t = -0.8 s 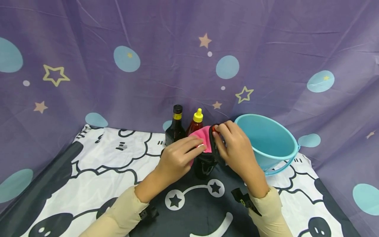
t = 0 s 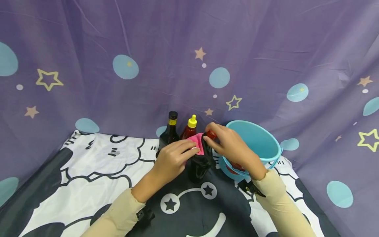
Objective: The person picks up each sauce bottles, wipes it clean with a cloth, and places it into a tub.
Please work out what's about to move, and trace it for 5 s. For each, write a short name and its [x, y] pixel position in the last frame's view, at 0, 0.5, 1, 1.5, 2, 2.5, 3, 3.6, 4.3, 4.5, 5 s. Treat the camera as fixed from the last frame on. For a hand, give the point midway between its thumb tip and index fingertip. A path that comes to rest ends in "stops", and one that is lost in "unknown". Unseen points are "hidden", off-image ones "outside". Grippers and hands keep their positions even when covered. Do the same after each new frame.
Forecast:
dark green bottle with red cap: [202, 160] [206, 155] [221, 136] [241, 118] [254, 121] [248, 131] [244, 137] stops
pink and black cloth: [197, 144] [196, 144] [195, 145] [195, 145] [195, 145] [194, 146] [192, 145] [191, 146] [186, 145] [183, 145] [179, 143]
left hand: [189, 150] [185, 149] [183, 148] [182, 147] [182, 147] [182, 147] [179, 145] [179, 145] [175, 145] [172, 144] [167, 140]
right hand: [201, 137] [207, 128] [223, 102] [251, 75] [259, 86] [251, 106] [244, 116] [247, 121] [226, 110] [209, 108] [185, 119]

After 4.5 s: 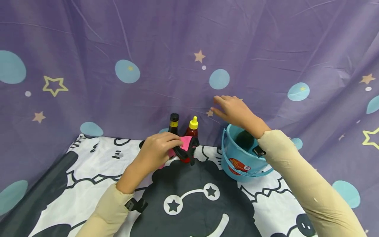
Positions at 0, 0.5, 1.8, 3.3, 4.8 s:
red sauce bottle with yellow nozzle: [191, 134] [191, 134] [190, 143] [196, 161] [199, 159]
pink and black cloth: [184, 146] [180, 144] [173, 144] [176, 140] [193, 138]
left hand: [173, 145] [168, 142] [164, 139] [165, 136] [188, 149]
right hand: [209, 109] [186, 120] [188, 127] [192, 146] [199, 140]

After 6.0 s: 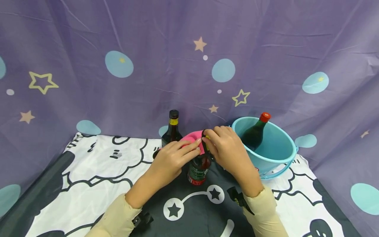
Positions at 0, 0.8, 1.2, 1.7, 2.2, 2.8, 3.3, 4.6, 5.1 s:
red sauce bottle with yellow nozzle: [200, 164] [199, 164] [199, 164] [198, 163] [202, 160] [194, 161] stops
pink and black cloth: [194, 140] [193, 142] [191, 143] [190, 142] [193, 145] [193, 139] [191, 140] [187, 146] [187, 147]
left hand: [188, 152] [188, 154] [185, 153] [184, 153] [185, 154] [183, 147] [185, 149] [179, 153] [179, 155]

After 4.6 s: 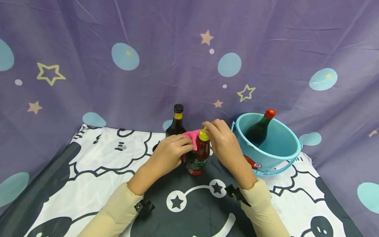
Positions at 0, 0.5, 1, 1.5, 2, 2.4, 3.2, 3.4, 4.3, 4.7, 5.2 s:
pink and black cloth: [191, 140] [191, 141] [190, 144] [190, 145] [188, 148] [188, 149] [186, 149] [186, 148] [192, 139] [193, 137] [189, 140]
left hand: [183, 147] [183, 149] [182, 149] [183, 151] [180, 154] [179, 157] [180, 148] [179, 146] [186, 141] [188, 148] [185, 153]

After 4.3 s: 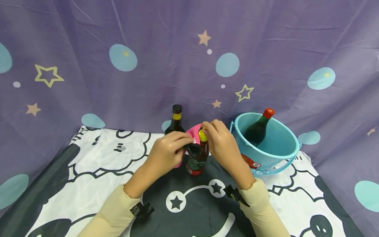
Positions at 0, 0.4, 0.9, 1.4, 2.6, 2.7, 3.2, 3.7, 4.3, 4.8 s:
pink and black cloth: [191, 140] [192, 137] [188, 141] [186, 145] [184, 157] [183, 157] [183, 137] [194, 135] stops
left hand: [184, 141] [187, 148] [184, 154] [184, 158] [180, 165] [180, 163] [170, 135] [189, 144] [191, 146] [189, 148]

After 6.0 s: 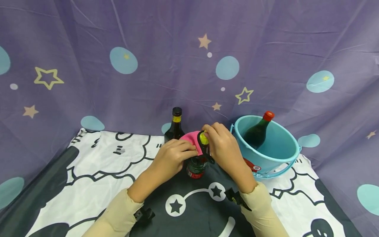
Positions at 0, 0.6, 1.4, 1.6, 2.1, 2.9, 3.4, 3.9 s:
pink and black cloth: [192, 141] [191, 143] [190, 145] [190, 146] [186, 157] [183, 163] [180, 163] [177, 154]
left hand: [186, 152] [185, 153] [185, 154] [184, 154] [184, 163] [182, 171] [179, 160] [172, 150]

